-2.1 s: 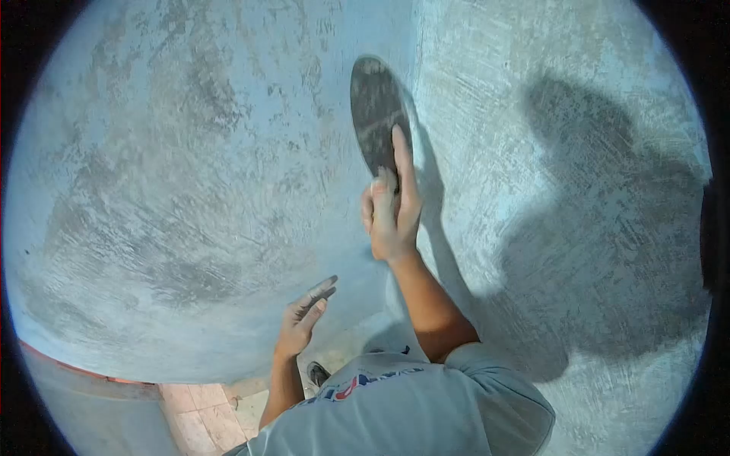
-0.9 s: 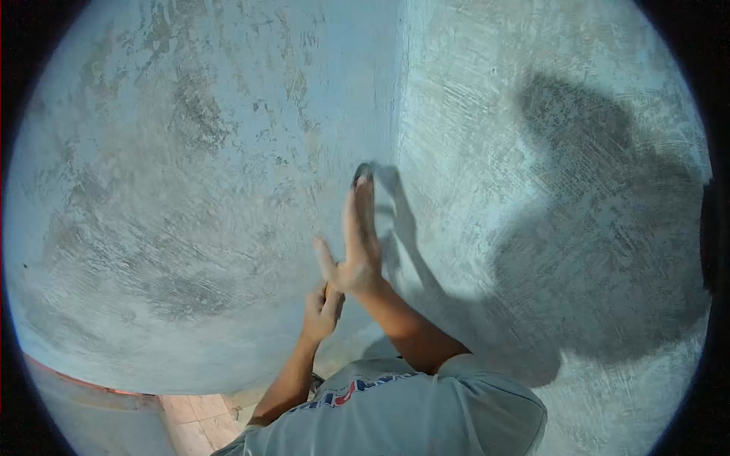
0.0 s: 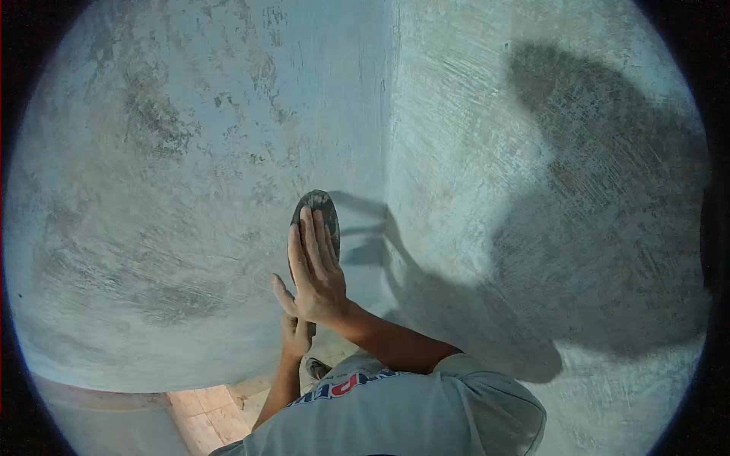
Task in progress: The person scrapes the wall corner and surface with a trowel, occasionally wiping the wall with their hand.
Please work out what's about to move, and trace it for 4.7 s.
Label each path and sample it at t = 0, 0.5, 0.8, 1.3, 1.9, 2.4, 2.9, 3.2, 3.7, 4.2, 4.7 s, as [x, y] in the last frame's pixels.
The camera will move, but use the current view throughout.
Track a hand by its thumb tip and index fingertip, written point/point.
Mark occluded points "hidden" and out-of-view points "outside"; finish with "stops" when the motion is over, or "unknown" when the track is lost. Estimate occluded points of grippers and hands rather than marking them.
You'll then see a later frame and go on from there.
oval-bladed trowel with wooden handle: [315, 243] [313, 244] [356, 186] [357, 190] [350, 184] [355, 178] [351, 185] [301, 241] [306, 240] [309, 240] [317, 236]
left hand: [305, 301]/[313, 315] [299, 301]/[310, 315] [319, 251]/[326, 272] [325, 252]/[331, 275] [315, 256]/[321, 278] [325, 248]/[326, 268] [321, 254]/[324, 273] [296, 303]/[309, 321] [300, 302]/[310, 320] [310, 301]/[320, 316] [301, 301]/[313, 315]
right hand: [282, 271]/[299, 218] [289, 267]/[305, 215] [327, 197]/[365, 138] [327, 201]/[363, 145] [315, 202]/[357, 144] [327, 190]/[367, 128] [325, 199]/[358, 140] [281, 265]/[283, 215] [285, 261]/[290, 210] [286, 269]/[281, 220] [262, 310]/[278, 214]

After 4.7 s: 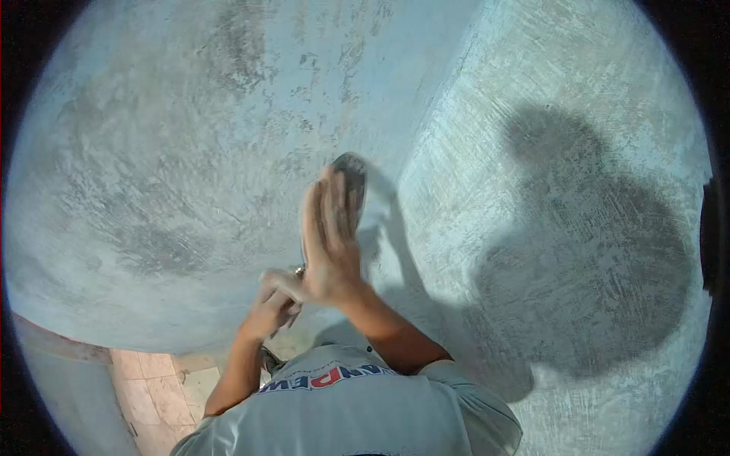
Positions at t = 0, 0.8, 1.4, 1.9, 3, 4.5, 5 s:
oval-bladed trowel with wooden handle: [332, 217] [358, 182] [353, 185] [362, 185] [347, 209] [319, 209] [309, 223]
left hand: [294, 278]/[301, 294] [293, 236]/[301, 215] [288, 241]/[299, 223] [297, 239]/[307, 228] [287, 262]/[289, 242] [261, 257]/[264, 237] [256, 275]/[256, 253]
right hand: [266, 274]/[310, 184] [294, 213]/[338, 128] [297, 204]/[320, 143] [309, 203]/[339, 135] [310, 206]/[355, 160] [277, 213]/[307, 164] [283, 236]/[284, 189]

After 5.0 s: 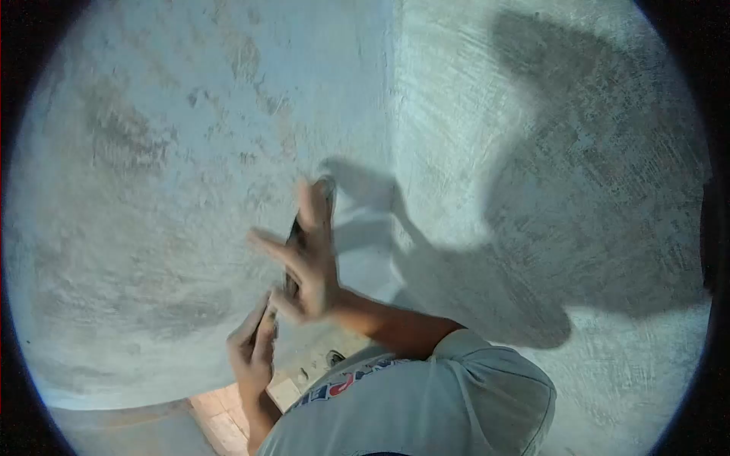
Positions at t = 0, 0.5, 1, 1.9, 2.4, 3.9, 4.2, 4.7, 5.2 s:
oval-bladed trowel with wooden handle: [303, 247] [313, 243] [304, 256] [301, 247] [318, 227] [352, 199] [282, 268] [297, 253] [326, 228]
left hand: [271, 316]/[267, 291] [274, 321]/[276, 296] [274, 331]/[278, 307] [273, 323]/[275, 296] [276, 311]/[278, 285] [299, 270]/[302, 242] [258, 336]/[260, 313] [258, 321]/[262, 300] [276, 302]/[276, 279]
right hand: [279, 274]/[254, 233] [289, 279]/[264, 238] [285, 287]/[259, 246] [287, 275]/[253, 222] [293, 254]/[270, 199] [337, 211]/[343, 135] [264, 298]/[237, 253] [274, 277]/[257, 226] [299, 250]/[296, 190]

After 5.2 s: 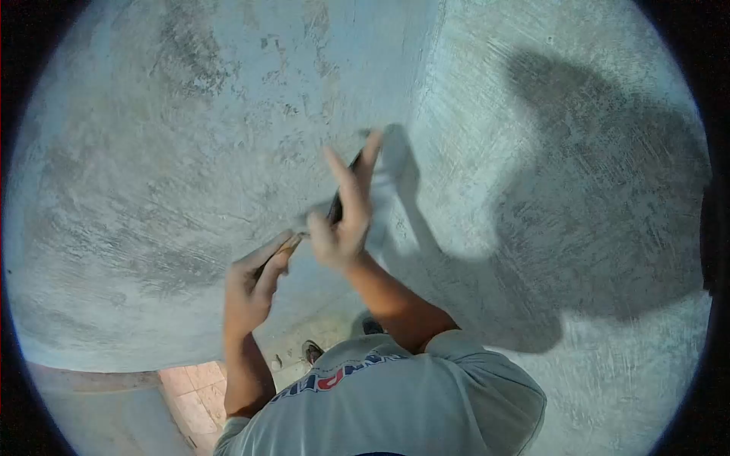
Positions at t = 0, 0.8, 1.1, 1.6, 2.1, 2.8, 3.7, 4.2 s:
oval-bladed trowel with wooden handle: [346, 190] [301, 218] [322, 193] [309, 196] [356, 179] [290, 230] [373, 186] [380, 178]
left hand: [284, 258]/[285, 237] [253, 278]/[256, 261] [263, 251]/[268, 233] [249, 257]/[253, 241] [290, 240]/[293, 224] [249, 296]/[250, 278] [314, 245]/[315, 227] [322, 240]/[322, 222]
right hand: [317, 207]/[329, 148] [264, 236]/[262, 185] [286, 202]/[291, 154] [266, 212]/[273, 157] [324, 197]/[323, 145] [265, 256]/[236, 224] [345, 197]/[343, 148] [350, 199]/[344, 146]

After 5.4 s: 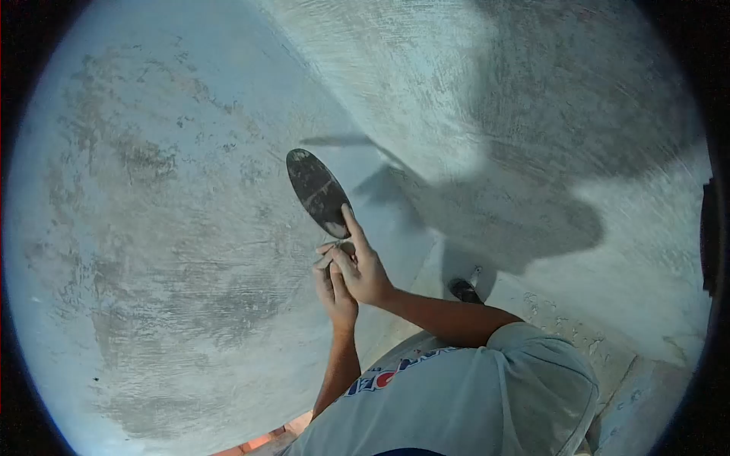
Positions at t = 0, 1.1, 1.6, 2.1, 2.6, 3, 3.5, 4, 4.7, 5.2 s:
oval-bladed trowel with wooden handle: [322, 198] [326, 196] [339, 177] [347, 165] [349, 161] [331, 216] [338, 206] [346, 194] [353, 180] [347, 201]
left hand: [337, 264]/[337, 251] [190, 360]/[166, 353] [195, 358]/[172, 348] [195, 357]/[171, 347] [172, 302]/[151, 283] unknown
right hand: [337, 252]/[349, 207] [326, 236]/[348, 207] [334, 220]/[355, 191] [338, 216]/[357, 186] [341, 205]/[362, 175] [336, 261]/[349, 226] [336, 246]/[353, 214] [344, 238]/[362, 204] [356, 225]/[367, 190] [352, 237]/[363, 202]

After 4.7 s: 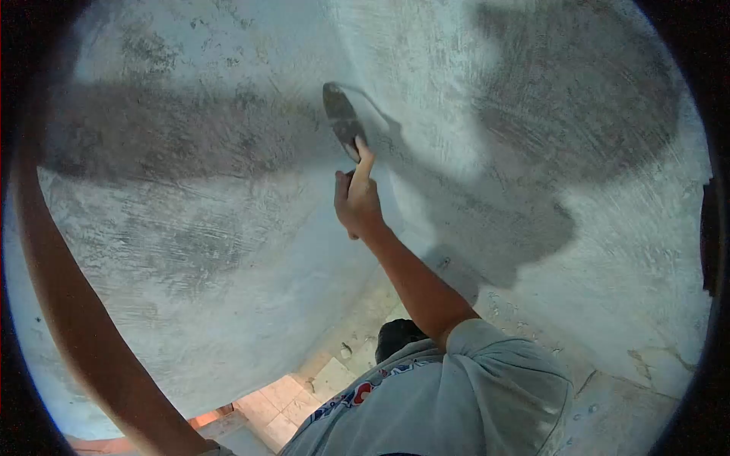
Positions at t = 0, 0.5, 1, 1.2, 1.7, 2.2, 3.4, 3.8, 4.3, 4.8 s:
oval-bladed trowel with wooden handle: [347, 129] [336, 149] [332, 150] [349, 104] [354, 118] [358, 115] [361, 112] [354, 98] [339, 58] [319, 62]
right hand: [341, 176]/[360, 141] [334, 188]/[353, 153] [329, 192]/[348, 158] [337, 150]/[360, 120] [360, 154]/[375, 122] [367, 155]/[377, 121] [373, 148]/[380, 116] [376, 127]/[378, 101] [338, 89]/[372, 65] [314, 84]/[338, 75]

